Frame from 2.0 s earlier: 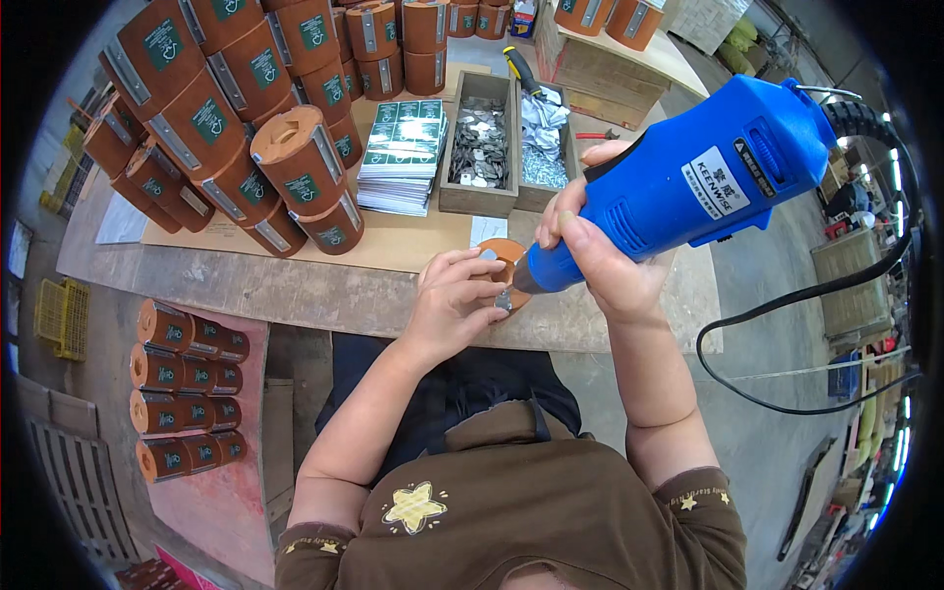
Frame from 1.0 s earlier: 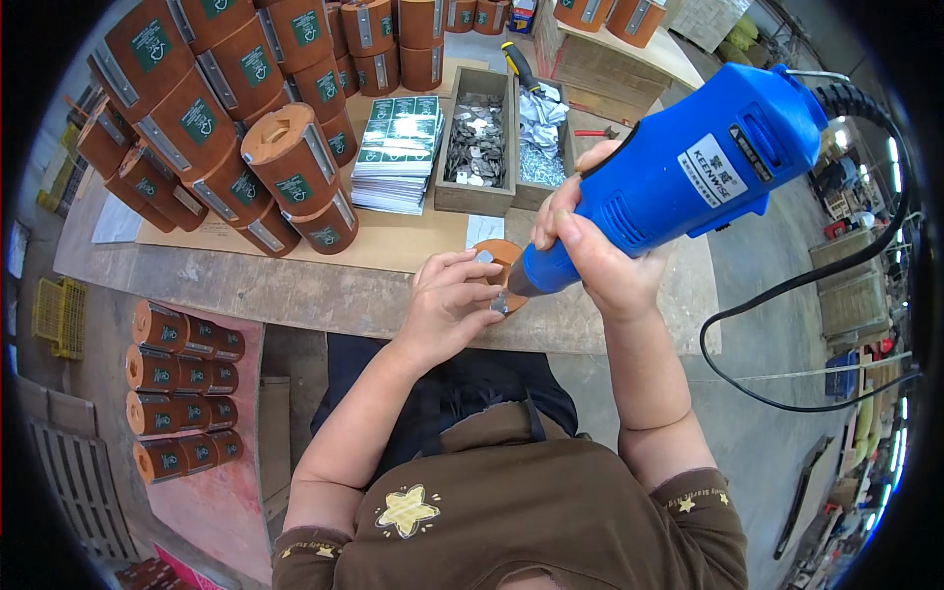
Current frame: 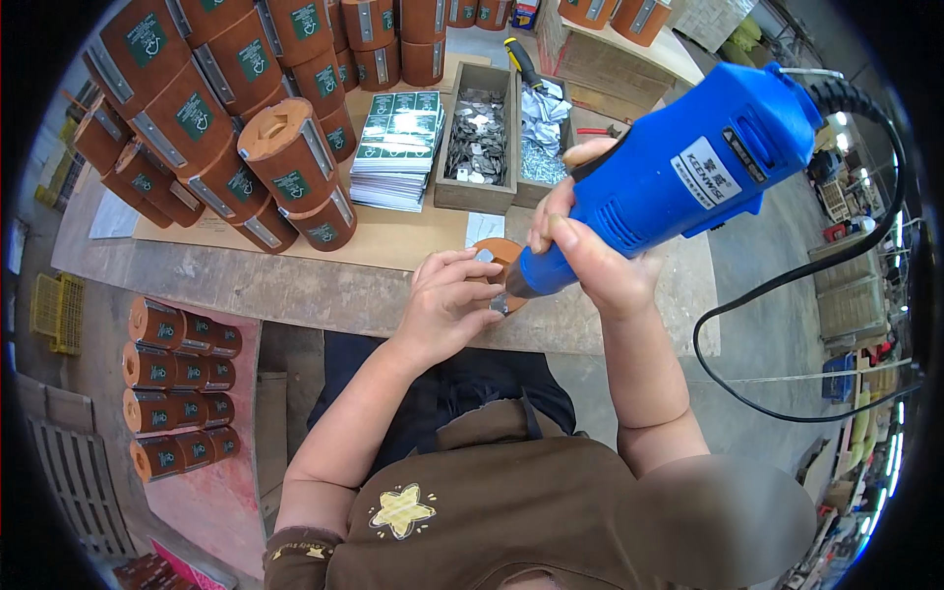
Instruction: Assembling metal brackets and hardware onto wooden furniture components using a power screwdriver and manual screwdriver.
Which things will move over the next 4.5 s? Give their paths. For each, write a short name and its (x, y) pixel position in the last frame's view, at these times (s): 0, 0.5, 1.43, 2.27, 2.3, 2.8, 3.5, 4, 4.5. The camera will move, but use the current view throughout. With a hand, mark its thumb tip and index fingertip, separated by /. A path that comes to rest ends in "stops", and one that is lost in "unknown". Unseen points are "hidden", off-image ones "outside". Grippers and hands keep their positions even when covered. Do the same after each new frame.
blue electric screwdriver: (664, 180) (651, 171) (790, 309) (714, 281) (710, 280) (657, 281) (649, 287) stops
wooden cylinder leg with metal brackets: (497, 273) (496, 274) (501, 276) (500, 279) (500, 279) (500, 279) (464, 270) (488, 274) (490, 275)
left hand: (491, 319)/(497, 292) (492, 320)/(496, 293) (494, 313)/(496, 284) (498, 317)/(490, 287) (498, 317)/(488, 289) (515, 320)/(491, 274) (415, 233)/(482, 223) (423, 241)/(481, 226) (434, 243)/(478, 227)
right hand: (545, 221)/(575, 152) (519, 236)/(543, 165) (716, 268)/(727, 216) (681, 257)/(682, 233) (679, 256)/(680, 234) (654, 252)/(648, 245) (649, 264)/(640, 254) stops

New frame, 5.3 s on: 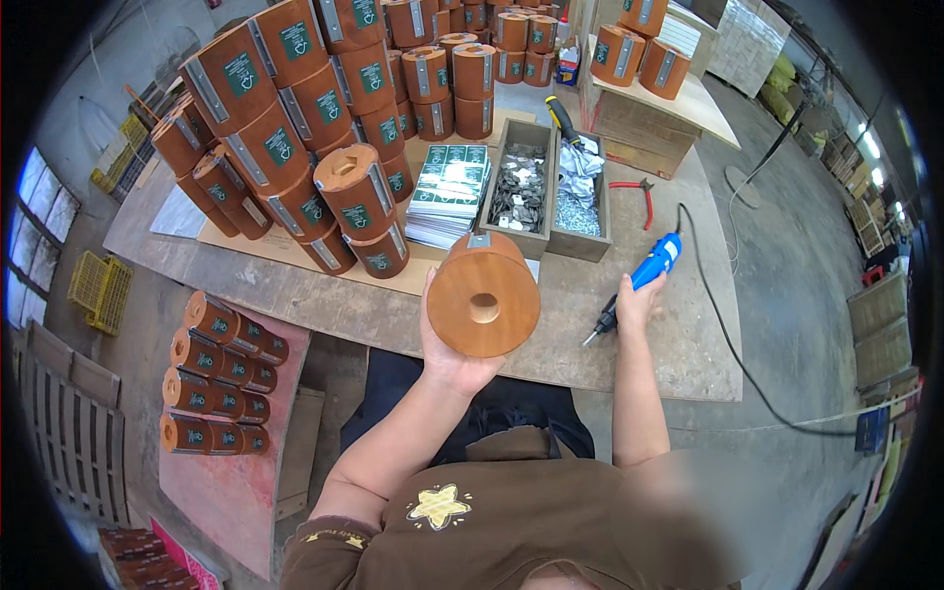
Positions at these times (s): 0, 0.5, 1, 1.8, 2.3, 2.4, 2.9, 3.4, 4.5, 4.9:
wooden cylinder leg with metal brackets: (484, 295) (461, 295) (432, 302) (442, 285) (445, 290) (446, 293) (430, 301) (392, 289) (400, 294) (409, 302)
black and yellow manual screwdriver: (563, 121) (563, 121) (552, 111) (567, 74) (491, 281) (494, 332) (479, 379) (548, 365) (531, 414) (521, 414)
left hand: (429, 275)/(479, 258) (419, 276)/(463, 258) (391, 284)/(441, 267) (394, 270)/(441, 257) (394, 276)/(437, 256) (391, 279)/(433, 257) (367, 290)/(424, 264) (366, 276)/(402, 254) (362, 283)/(398, 258) (349, 292)/(397, 263)
right hand: (624, 276)/(666, 273) (639, 256)/(666, 243) (559, 119)/(570, 109) (591, 100)/(605, 74) (574, 405)/(674, 349) (551, 418)/(637, 386) (488, 393)/(518, 387) (547, 412)/(602, 359) (523, 452)/(570, 430) (505, 460)/(565, 433)

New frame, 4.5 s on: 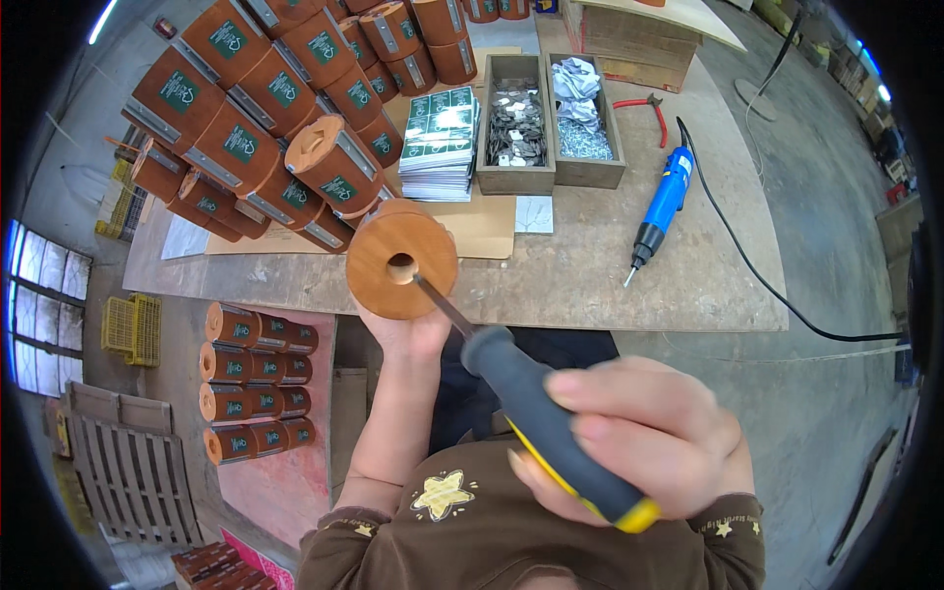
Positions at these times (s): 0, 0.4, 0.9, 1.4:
wooden cylinder leg with metal brackets: (401, 260) (412, 266) (422, 267) (386, 303)
black and yellow manual screwdriver: (531, 401) (524, 396) (506, 389) (432, 362)
left hand: (357, 257)/(392, 221) (344, 269)/(394, 227) (351, 276)/(385, 233) (428, 331)/(308, 284)
right hand: (534, 440)/(584, 419) (519, 445)/(577, 424) (515, 422)/(535, 389) (687, 336)/(731, 281)

